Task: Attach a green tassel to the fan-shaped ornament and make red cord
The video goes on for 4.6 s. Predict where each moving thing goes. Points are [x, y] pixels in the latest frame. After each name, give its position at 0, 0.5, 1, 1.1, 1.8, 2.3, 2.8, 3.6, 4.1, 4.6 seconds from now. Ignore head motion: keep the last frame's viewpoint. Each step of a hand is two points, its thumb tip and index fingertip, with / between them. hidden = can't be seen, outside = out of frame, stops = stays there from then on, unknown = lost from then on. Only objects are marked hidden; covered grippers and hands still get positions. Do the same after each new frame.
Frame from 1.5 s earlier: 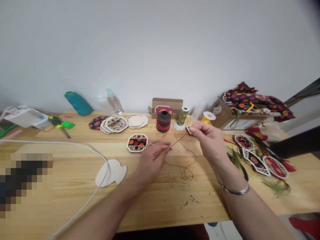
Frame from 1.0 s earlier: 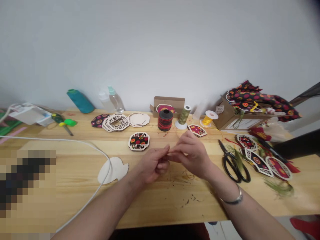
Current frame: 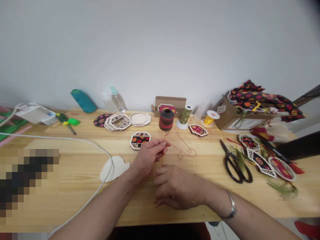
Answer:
black scissors: [233, 161] [233, 161] [233, 161] [233, 161] [231, 158] [244, 156] [240, 157] [259, 153] [259, 147] [261, 148]
red cord strands: [162, 159] [163, 166] stops
left hand: [168, 142]/[170, 146] [171, 145]/[174, 150] [172, 147]/[174, 153] [172, 146]/[174, 152] [170, 144]/[171, 148] stops
right hand: [158, 205]/[157, 207] [172, 146]/[167, 138] [177, 139]/[177, 142] [180, 137]/[178, 136] [238, 169]/[237, 162] [243, 158]/[237, 161] [240, 157]/[236, 150] [285, 144]/[250, 151] [267, 137]/[244, 141] [259, 142]/[246, 137]

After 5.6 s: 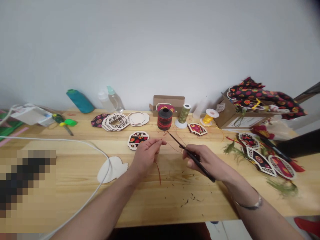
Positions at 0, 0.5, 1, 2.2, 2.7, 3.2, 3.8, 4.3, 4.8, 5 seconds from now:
black scissors: [190, 155] [186, 158] [184, 158] [197, 179] stops
left hand: [163, 140]/[166, 143] [165, 144]/[168, 147] [166, 145]/[171, 148] [160, 136]/[160, 140] [161, 137]/[162, 141] [165, 141]/[166, 146] stops
right hand: [181, 162]/[189, 162] [177, 166]/[190, 165] [178, 163]/[184, 165] [211, 178]/[209, 182] [178, 160]/[177, 165] [179, 135]/[179, 138] [172, 153]/[168, 156] [171, 158]/[167, 160] [173, 163]/[168, 165] [170, 163]/[168, 166]

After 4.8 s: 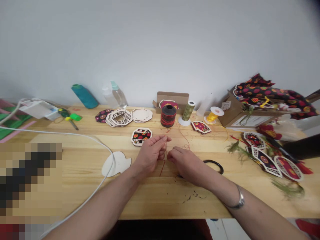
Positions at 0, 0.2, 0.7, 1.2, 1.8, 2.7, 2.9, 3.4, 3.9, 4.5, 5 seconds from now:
red cord strands: [165, 160] [164, 160] [176, 146] [177, 151] [181, 145] [179, 146] [181, 144] [184, 139] [178, 148] [180, 144] [181, 136]
left hand: [169, 137]/[169, 140] [170, 138]/[169, 142] [178, 147]/[177, 154] [179, 153]/[181, 158] [180, 150]/[182, 156] [179, 147]/[184, 144] [179, 148]/[182, 147] [177, 147]/[180, 147] [177, 148]/[180, 149] [175, 146]/[178, 149] [172, 141]/[173, 139]
right hand: [175, 160]/[171, 162] [173, 160]/[171, 162] [176, 146]/[174, 143] [176, 149]/[178, 151] [184, 134]/[187, 140] [180, 140]/[182, 146] [183, 137]/[185, 143] [197, 124]/[198, 130] [181, 143]/[174, 131] [184, 140]/[184, 145] [196, 128]/[195, 131]

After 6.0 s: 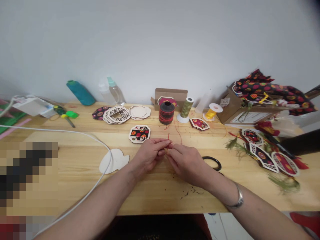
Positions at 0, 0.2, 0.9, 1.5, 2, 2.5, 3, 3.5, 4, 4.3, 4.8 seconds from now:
black scissors: [211, 161] [211, 161] [211, 161] [211, 161] [211, 161] [211, 161] [203, 172] [201, 169] [195, 165] [195, 165] [201, 175]
red cord strands: [168, 144] [168, 144] [166, 159] [159, 165] [157, 164] [157, 163] [157, 164] [158, 166] [158, 167] [158, 167] [157, 163]
left hand: [173, 141]/[172, 145] [173, 141]/[172, 144] [175, 144]/[174, 146] [173, 143]/[174, 147] [170, 138]/[170, 142] [168, 137]/[169, 140] [171, 137]/[171, 140] [173, 140]/[175, 144] [176, 146]/[179, 150] [176, 146]/[177, 149] [169, 138]/[170, 141]
right hand: [171, 156]/[169, 158] [170, 157]/[168, 158] [174, 143]/[167, 140] [185, 129]/[186, 132] [195, 129]/[191, 131] [216, 147]/[207, 142] [217, 179]/[205, 172] [194, 174]/[194, 175] [186, 168]/[189, 173] [187, 170]/[191, 173] [196, 181]/[201, 186]

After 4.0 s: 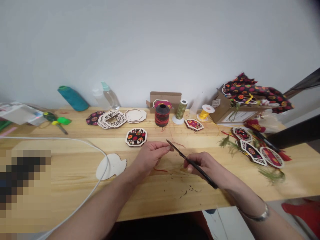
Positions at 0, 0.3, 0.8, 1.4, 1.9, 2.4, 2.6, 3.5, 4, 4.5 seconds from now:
black scissors: [191, 163] [191, 163] [197, 172] [216, 150] [220, 149] stops
left hand: [173, 147]/[175, 150] [172, 147]/[174, 149] [166, 139]/[166, 142] [165, 138]/[165, 141] [165, 137]/[165, 140] [165, 137]/[166, 140] [159, 130]/[167, 138] [170, 143]/[170, 143] [170, 144]/[171, 147] [168, 140]/[169, 143]
right hand: [183, 167]/[186, 172] [184, 169]/[188, 172] [193, 179]/[198, 184] [223, 155]/[222, 155] [178, 150]/[181, 151] [222, 225]/[220, 234] [175, 147]/[171, 150] [168, 142]/[170, 145] [172, 137]/[173, 140] [189, 156]/[190, 159]

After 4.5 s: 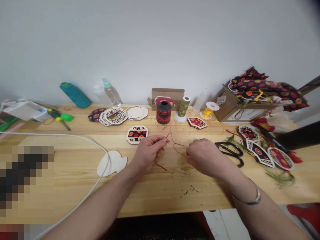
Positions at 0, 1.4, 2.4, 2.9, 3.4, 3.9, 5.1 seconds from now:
red cord strands: [157, 162] [159, 164] [159, 163] [160, 164] [160, 163] [173, 142] [166, 151]
left hand: [169, 139]/[169, 141] [172, 141]/[174, 144] [173, 142]/[173, 146] [172, 143]/[173, 148] [172, 143]/[172, 151] [172, 144]/[176, 144] [169, 140]/[168, 145]
right hand: [191, 156]/[191, 158] [174, 141]/[175, 143] [176, 135]/[176, 140] [170, 143]/[167, 140] [170, 142]/[170, 140] [176, 137]/[178, 138] [168, 161]/[168, 168]

